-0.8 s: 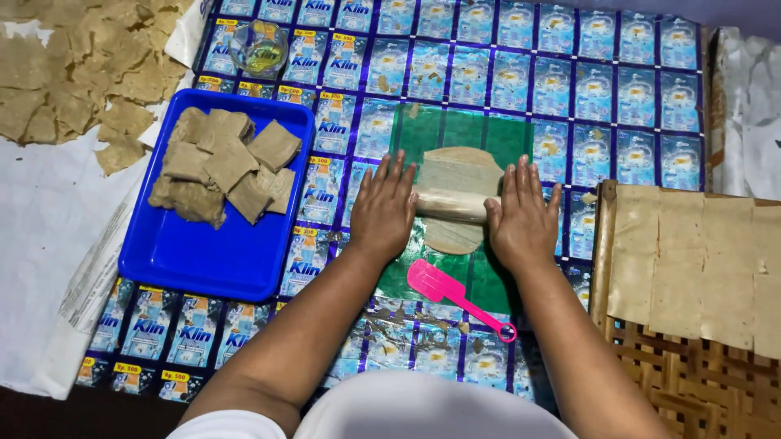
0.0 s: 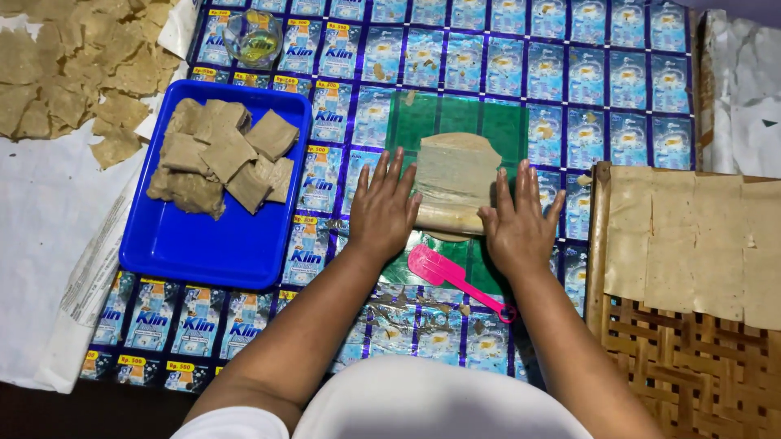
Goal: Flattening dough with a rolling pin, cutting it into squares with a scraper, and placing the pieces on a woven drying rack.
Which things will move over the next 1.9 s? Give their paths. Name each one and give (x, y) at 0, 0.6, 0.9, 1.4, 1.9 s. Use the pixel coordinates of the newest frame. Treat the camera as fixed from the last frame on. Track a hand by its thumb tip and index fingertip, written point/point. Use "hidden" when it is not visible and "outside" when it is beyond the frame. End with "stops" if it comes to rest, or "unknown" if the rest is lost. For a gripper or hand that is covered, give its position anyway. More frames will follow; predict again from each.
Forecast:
wooden rolling pin: (449, 219) (457, 194) (449, 230) (463, 179) (446, 220)
left hand: (419, 196)/(413, 166) (425, 149)/(413, 120) (417, 222)/(416, 188) (429, 115)/(420, 87) (416, 230)/(419, 193)
right hand: (483, 208)/(501, 171) (490, 155)/(512, 128) (476, 239)/(494, 201) (498, 127)/(518, 103) (470, 235)/(489, 216)

